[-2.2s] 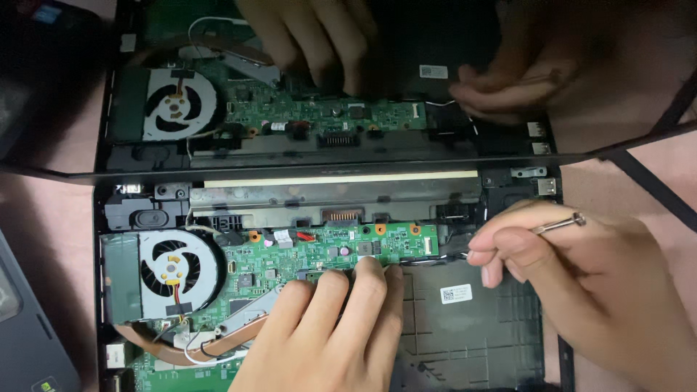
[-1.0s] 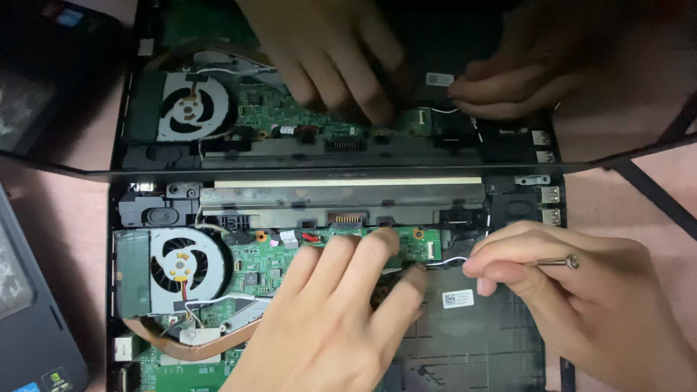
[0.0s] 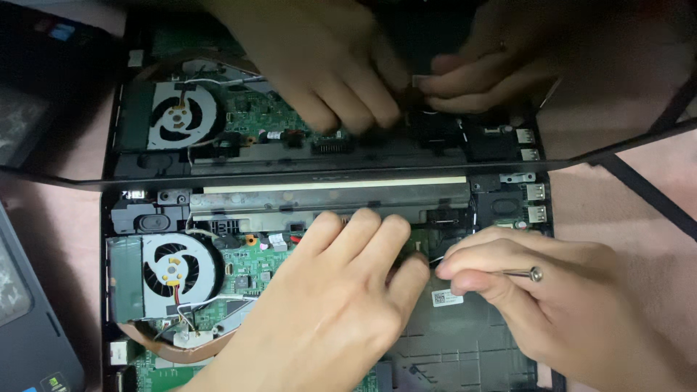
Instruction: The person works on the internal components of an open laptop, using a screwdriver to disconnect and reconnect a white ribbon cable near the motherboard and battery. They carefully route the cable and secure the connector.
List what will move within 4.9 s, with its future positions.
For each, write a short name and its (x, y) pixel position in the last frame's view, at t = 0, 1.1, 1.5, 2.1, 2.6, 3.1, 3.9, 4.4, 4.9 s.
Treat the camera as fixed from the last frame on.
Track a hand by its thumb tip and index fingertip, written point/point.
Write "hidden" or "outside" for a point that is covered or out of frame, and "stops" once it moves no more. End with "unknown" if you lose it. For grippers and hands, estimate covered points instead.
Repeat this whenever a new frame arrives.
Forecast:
small silver precision screwdriver: (503, 273) (516, 286) (509, 282) (507, 285) (528, 278) (461, 300) (424, 340) (423, 343) (446, 345)
thin white and black cable: (433, 259) (346, 286) (337, 286) (339, 288) (340, 289) (345, 287) (348, 290) (389, 270) (379, 276)
left hand: (398, 275)/(394, 279) (306, 296)/(302, 303) (277, 308)/(277, 295) (255, 306)/(236, 317) (252, 307)/(234, 316) (257, 301)/(224, 343) (294, 356)/(312, 308) (346, 315)/(353, 303) (382, 348)/(365, 285)
right hand: (465, 268)/(451, 280) (466, 273)/(442, 283) (466, 273)/(444, 273) (467, 271)/(444, 276) (488, 267)/(455, 273) (466, 298)/(447, 280) (433, 306)/(389, 272) (434, 314)/(393, 268) (480, 307)/(404, 279)

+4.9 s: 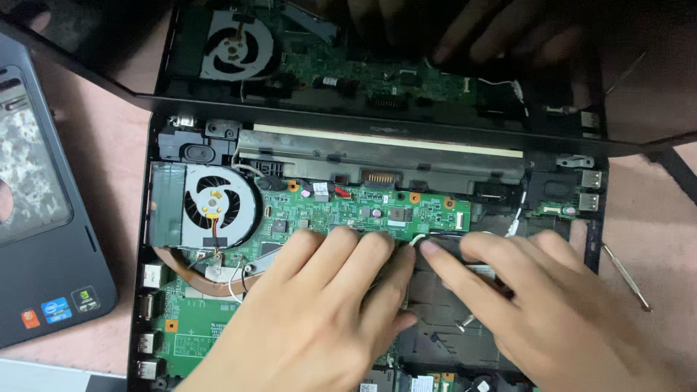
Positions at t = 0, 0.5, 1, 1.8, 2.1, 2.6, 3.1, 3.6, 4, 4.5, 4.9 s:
small silver precision screwdriver: (468, 320) (558, 319) (526, 289) (436, 322) (446, 319) (460, 320) (451, 335) (451, 303) (444, 313) (441, 321) (443, 323)
thin white and black cable: (414, 242) (395, 260) (385, 285) (416, 284) (419, 270) (417, 270) (415, 279) (423, 275) (458, 315) (457, 251) (415, 267)
left hand: (414, 309)/(404, 245) (383, 291)/(363, 293) (337, 317)/(339, 307) outside (392, 346)/(365, 317) (413, 220)/(372, 232) (405, 226)/(392, 241) (389, 217)/(406, 232) (380, 207)/(380, 232) (405, 226)/(396, 241) (383, 229)/(381, 236)
right hand: (507, 289)/(436, 250) (524, 296)/(479, 253) (531, 272)/(478, 246) (439, 294)/(417, 270) (448, 284)/(425, 267) (444, 270)/(422, 262) (434, 278)/(430, 286) (432, 273)/(425, 272) (429, 280)/(416, 266) (461, 286)/(426, 274) (446, 273)/(436, 262)

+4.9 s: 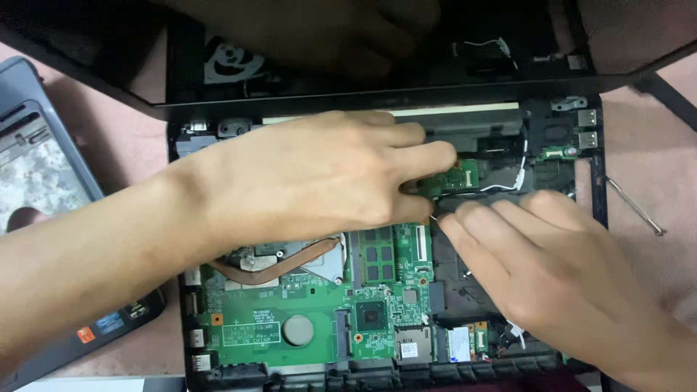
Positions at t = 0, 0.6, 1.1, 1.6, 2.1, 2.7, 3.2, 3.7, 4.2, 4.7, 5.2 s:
small silver precision screwdriver: (468, 273) (485, 269) (478, 274) hidden hidden (525, 182) (495, 183) (490, 197) (496, 191) (483, 209) (501, 184)
thin white and black cable: (435, 219) (442, 223) (442, 213) (465, 197) (459, 226) (453, 245) (443, 242) (442, 247) (443, 246) stops
left hand: (398, 195)/(397, 202) (380, 188)/(400, 206) (363, 173)/(410, 202) (391, 188)/(425, 207) (361, 275)/(379, 263) (473, 327)/(479, 282) (495, 305)/(495, 310) (479, 309)/(478, 306) (470, 283)/(455, 299) (470, 285)/(457, 304) (481, 279)/(460, 306)
right hand: (463, 227)/(452, 219) (496, 236)/(453, 221) (463, 238)/(445, 221) (469, 230)/(454, 215) (544, 198)/(530, 163) (503, 192)/(495, 195) (461, 183)/(484, 186) (446, 196)/(462, 202) (451, 194)/(469, 197) (442, 200)/(445, 219) (456, 184)/(472, 186)

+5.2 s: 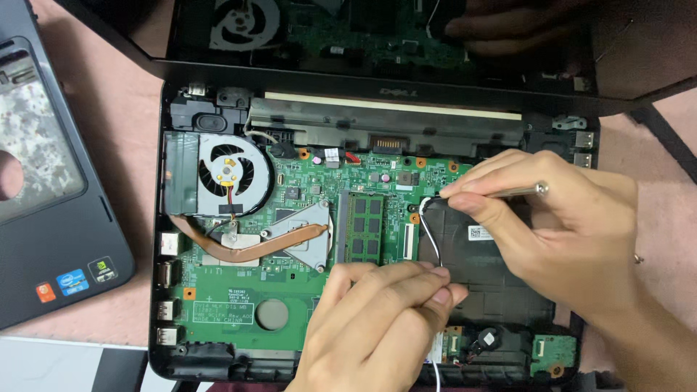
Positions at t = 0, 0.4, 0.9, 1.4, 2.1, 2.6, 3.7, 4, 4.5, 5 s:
small silver precision screwdriver: (495, 194) (485, 208) (536, 191) (527, 173) (517, 170) (517, 174) (522, 183) (558, 172) (527, 183) (529, 183)
thin white and black cable: (433, 244) (433, 246) (430, 243) (431, 239) (433, 235) (430, 231) (427, 213) (430, 220) (431, 223) (429, 217)
left hand: (464, 284)/(441, 309) (464, 287)/(440, 308) (468, 280)/(441, 307) (464, 281)/(440, 307) (438, 272)/(465, 272) (434, 272)/(462, 254) (482, 231)/(443, 193) (482, 220)/(446, 195) (481, 219)/(445, 197) (485, 228)/(445, 193)
right hand: (452, 188)/(467, 192) (442, 192)/(452, 209) (488, 182)/(505, 189) (490, 169)/(497, 178) (478, 167)/(486, 177) (476, 174)/(484, 182) (485, 184)/(492, 186) (522, 165)/(526, 177) (505, 179)/(508, 185) (506, 178)/(508, 186)

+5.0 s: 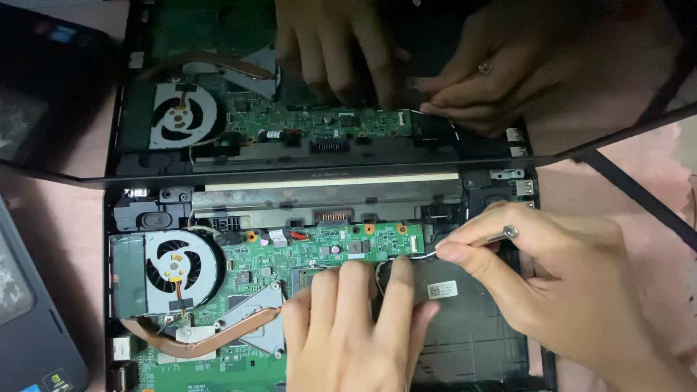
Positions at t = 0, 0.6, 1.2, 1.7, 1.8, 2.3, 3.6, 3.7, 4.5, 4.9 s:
small silver precision screwdriver: (474, 244) (460, 253) (452, 256) (448, 262) (446, 260) (442, 262) (454, 302) (454, 306) (454, 294) (457, 322)
thin white and black cable: (381, 289) (378, 268) (388, 310) (391, 319) (390, 320) (375, 273) (379, 318) (380, 321) stops
left hand: (436, 296)/(397, 260) (412, 309)/(384, 269) (407, 309)/(381, 264) (406, 298)/(380, 265) (406, 298)/(380, 266) (395, 293)/(380, 268) (377, 325)/(358, 292) (375, 321)/(355, 292) (335, 313)/(347, 299) (341, 310)/(348, 303)
right hand: (452, 241)/(456, 247) (438, 249)/(437, 258) (430, 249)/(435, 261) (421, 252)/(428, 264) (419, 253)/(428, 263) (413, 255)/(417, 268) (401, 288)/(403, 284) (404, 291)/(397, 284) (415, 269)/(411, 291) (412, 304)/(406, 308)

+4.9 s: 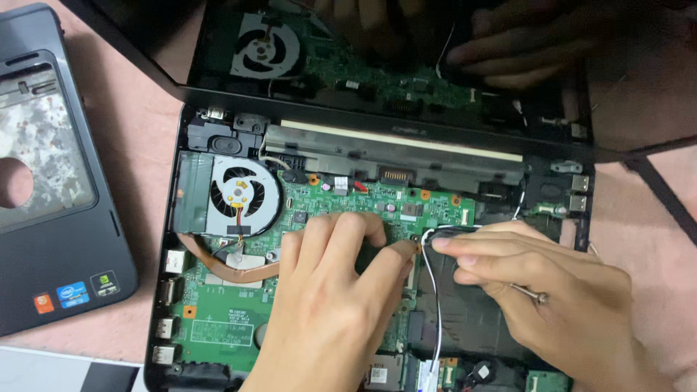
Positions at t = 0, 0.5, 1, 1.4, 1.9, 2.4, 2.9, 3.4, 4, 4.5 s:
small silver precision screwdriver: (512, 285) (515, 285) (516, 283) (517, 285) (515, 335) outside (586, 388) outside outside outside
thin white and black cable: (433, 279) (435, 280) (433, 278) (435, 280) (445, 291) (489, 325) (478, 298) (526, 320) (531, 341) (537, 363)
left hand: (395, 259)/(404, 254) (401, 262)/(405, 250) (405, 261)/(406, 248) (412, 262)/(407, 250) (410, 270)/(412, 258) (404, 307)/(418, 297) (445, 285)/(437, 284) (487, 303)/(466, 307) (506, 327)/(472, 330) (512, 348)/(505, 335)
right hand: (463, 266)/(463, 266) (461, 261)/(462, 270) (463, 259)/(464, 266) (466, 259)/(457, 267) (525, 318)/(477, 284) (485, 382)/(505, 375) (515, 313)/(516, 323) (541, 352)/(572, 334) outside outside

